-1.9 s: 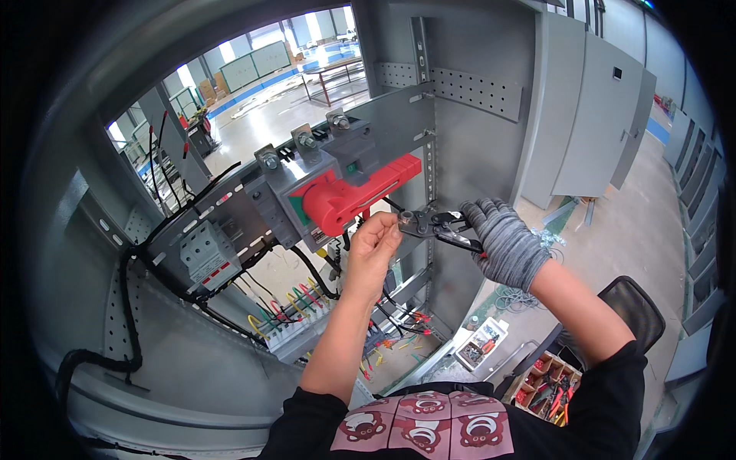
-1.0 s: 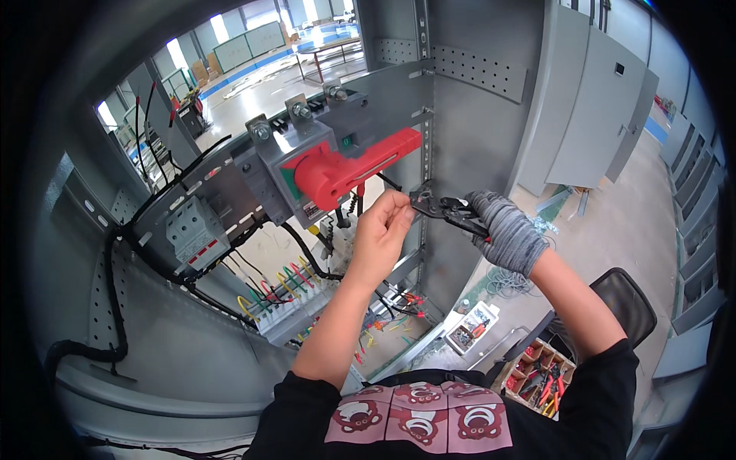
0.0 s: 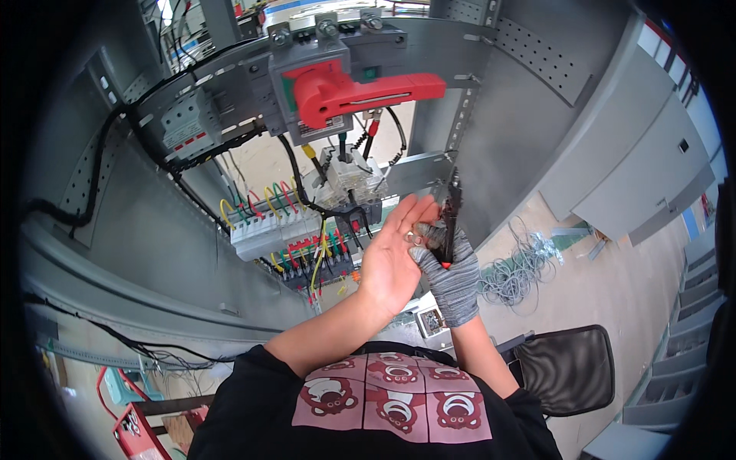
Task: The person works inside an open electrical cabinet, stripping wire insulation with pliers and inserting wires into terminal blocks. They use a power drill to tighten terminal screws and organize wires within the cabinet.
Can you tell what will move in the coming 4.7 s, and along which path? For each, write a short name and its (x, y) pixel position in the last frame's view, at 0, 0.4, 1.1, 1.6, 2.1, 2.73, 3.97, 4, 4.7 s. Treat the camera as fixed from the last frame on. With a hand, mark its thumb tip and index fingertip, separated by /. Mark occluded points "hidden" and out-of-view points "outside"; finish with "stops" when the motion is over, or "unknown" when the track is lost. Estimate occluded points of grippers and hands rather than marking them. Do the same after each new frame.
black crimping pliers with red handles: (451, 213) (472, 206) (490, 164) (463, 121) (458, 110) (453, 118) (434, 194) (428, 188) (420, 172)
thin black wire: hidden hidden (392, 152) (394, 145) (396, 143) (390, 131) (380, 147) stops
small metal ring terminal: (412, 237) (422, 217) (440, 183) (416, 145) (409, 137) (410, 141) (395, 137) stops
left hand: (397, 213)/(415, 195) (404, 219)/(416, 201) (390, 156)/(385, 152) (392, 148)/(393, 147) (394, 146)/(400, 144) (394, 146)/(397, 145) (383, 148)/(385, 151) (385, 148)/(386, 150) (383, 154)/(385, 152)
right hand: (417, 248)/(426, 229) (434, 234)/(439, 230) (450, 185)/(453, 176) (423, 142)/(425, 133) (420, 133)/(423, 125) (415, 136)/(418, 129) (436, 243)/(459, 197) (435, 233)/(460, 184) (449, 211)/(452, 175)

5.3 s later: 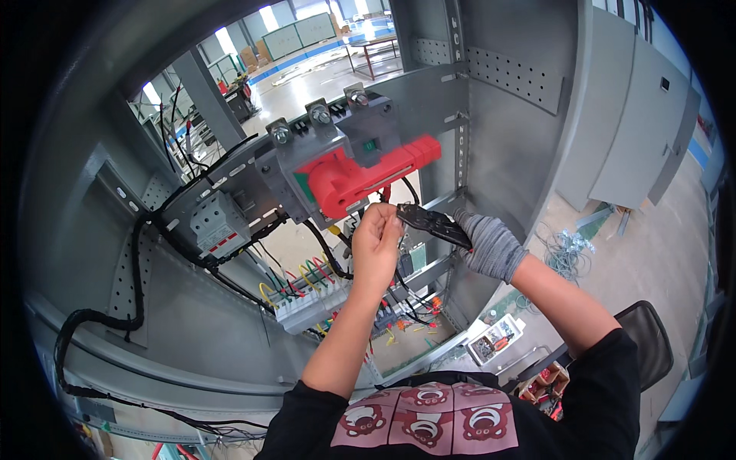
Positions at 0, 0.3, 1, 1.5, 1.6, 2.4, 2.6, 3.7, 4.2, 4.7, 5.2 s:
black crimping pliers with red handles: (437, 224) (430, 209) (431, 215) (435, 219) (435, 219) (488, 241) (508, 256) (498, 229) (476, 222) (465, 187) (465, 172)
thin black wire: (392, 212) (383, 213) (383, 211) (390, 210) (389, 211) (393, 241) hidden hidden hidden hidden hidden
thin black wire: hidden hidden hidden hidden hidden hidden hidden hidden (393, 254) (413, 229) (425, 223)
small metal ring terminal: hidden hidden hidden hidden hidden hidden (391, 294) hidden hidden hidden (437, 219)
left hand: (398, 216)/(400, 215) (387, 215)/(394, 218) (391, 217)/(394, 213) (397, 218)/(400, 215) (397, 218)/(399, 215) (368, 242)/(373, 226) (363, 271)/(391, 257) (362, 280)/(357, 268) (384, 273)/(390, 254) (406, 235)/(410, 226) (416, 232)/(422, 224)
right hand: (468, 247)/(456, 217) (470, 215)/(445, 181) (466, 228)/(450, 196) (464, 233)/(450, 207) (462, 235)/(451, 210) (484, 260)/(482, 263) (484, 279)/(489, 258) (460, 264)/(462, 258) (443, 258)/(443, 251) (442, 223)/(439, 221) (443, 212)/(442, 208)

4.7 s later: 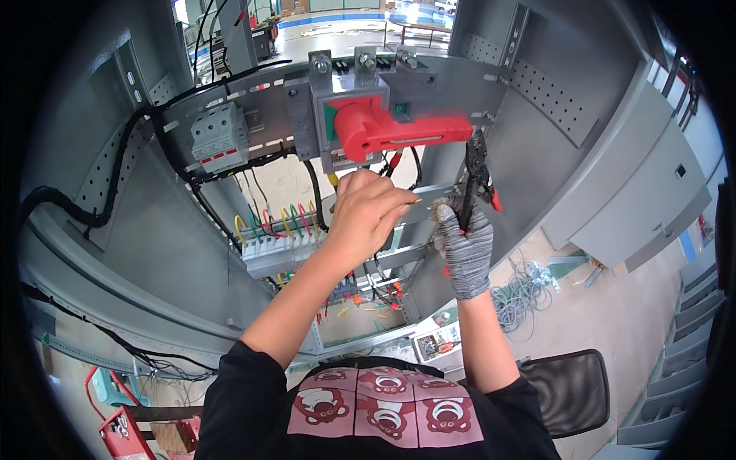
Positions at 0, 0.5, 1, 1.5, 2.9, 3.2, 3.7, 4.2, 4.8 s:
black crimping pliers with red handles: (474, 182) (478, 167) (480, 168) (477, 168) (452, 341) (442, 241) (435, 219) stops
thin black wire: (412, 204) (425, 202) (425, 201) (426, 202) (407, 191) (400, 192) stops
small metal ring terminal: hidden (436, 203) (436, 200) (437, 201) (418, 182) stops
left hand: (404, 207)/(410, 200) (415, 207)/(422, 201) (417, 207)/(423, 202) (416, 206)/(423, 200) (408, 192)/(409, 191) (401, 194)/(402, 192) stops
right hand: (441, 207)/(437, 206) (445, 197)/(445, 194) (445, 198)/(445, 195) (443, 197)/(441, 198) (446, 381)/(434, 354) (449, 291)/(472, 237) (461, 275)/(475, 209) (468, 267)/(469, 221) (455, 265)/(464, 219)

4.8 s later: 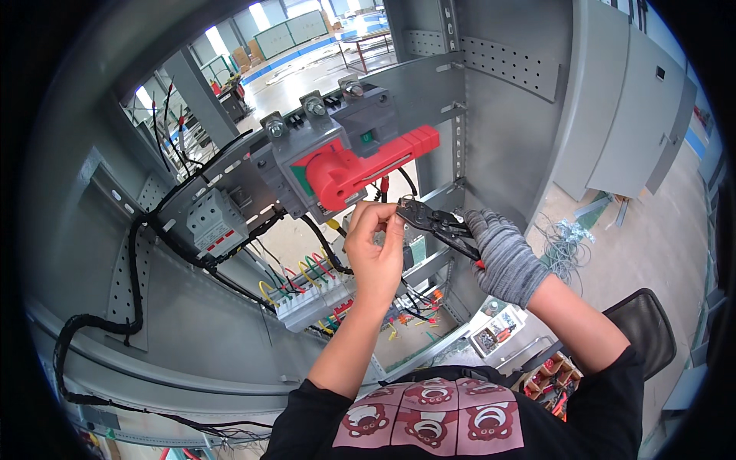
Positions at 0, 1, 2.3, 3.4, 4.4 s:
black crimping pliers with red handles: (438, 224) (421, 208) (401, 215) (500, 254) (495, 387)
thin black wire: (392, 215) (368, 223) (359, 206) (411, 237) hidden
small metal ring terminal: (406, 201) (379, 212) (379, 197) (428, 234) hidden
left hand: (397, 215)/(396, 212) (374, 224)/(378, 220) (370, 220)/(370, 217) (411, 238)/(413, 226) (452, 399)/(468, 394)
right hand: (475, 264)/(469, 216) (469, 207)/(442, 181) (446, 236)/(435, 209) (487, 280)/(488, 276) (489, 409)/(485, 394)

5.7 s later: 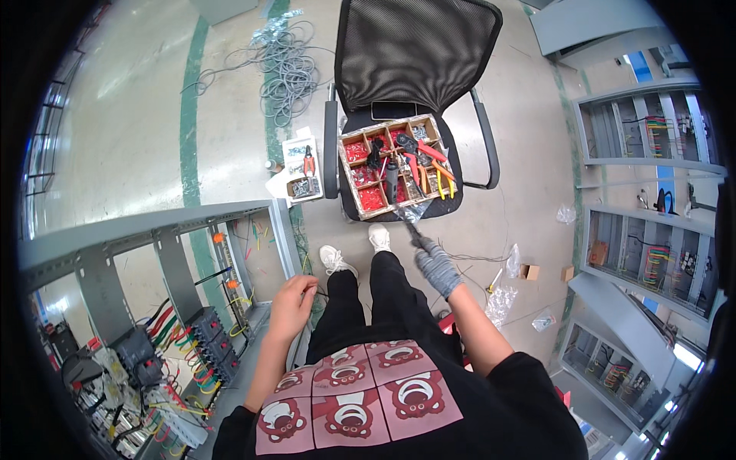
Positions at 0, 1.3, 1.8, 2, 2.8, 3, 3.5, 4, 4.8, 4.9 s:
black crimping pliers with red handles: (416, 236) (429, 124) (429, 139) stops
left hand: (314, 290)/(315, 285) (353, 161)/(357, 154) (350, 160)/(349, 160) (357, 154)/(355, 156) (377, 159)/(374, 160) (361, 169)/(359, 171) (352, 171)/(356, 166) (367, 163)/(367, 163) (360, 268)/(360, 256) (355, 275)/(355, 263)
right hand: (415, 251)/(412, 243) (447, 147)/(445, 138) (424, 168)/(428, 152) (403, 166)/(412, 142) (428, 180)/(433, 155) (418, 183)/(423, 159) (437, 167)/(442, 151) (449, 160)/(452, 151) (445, 161)/(449, 152) (443, 160)/(448, 155)

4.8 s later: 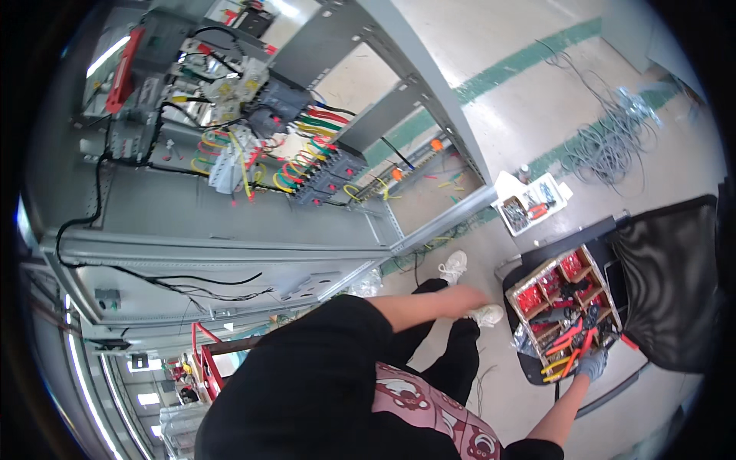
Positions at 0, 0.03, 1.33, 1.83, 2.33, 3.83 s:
left hand: (469, 308)/(481, 303) (460, 305)/(472, 300) (496, 319)/(502, 319) (499, 334)/(505, 333) (511, 331)/(522, 332) (524, 347)/(525, 344)
right hand: (590, 349)/(599, 349) (591, 346)/(597, 349) (540, 367)/(543, 367) (545, 364)/(547, 363) (534, 342)/(542, 348) (544, 356)/(548, 355)

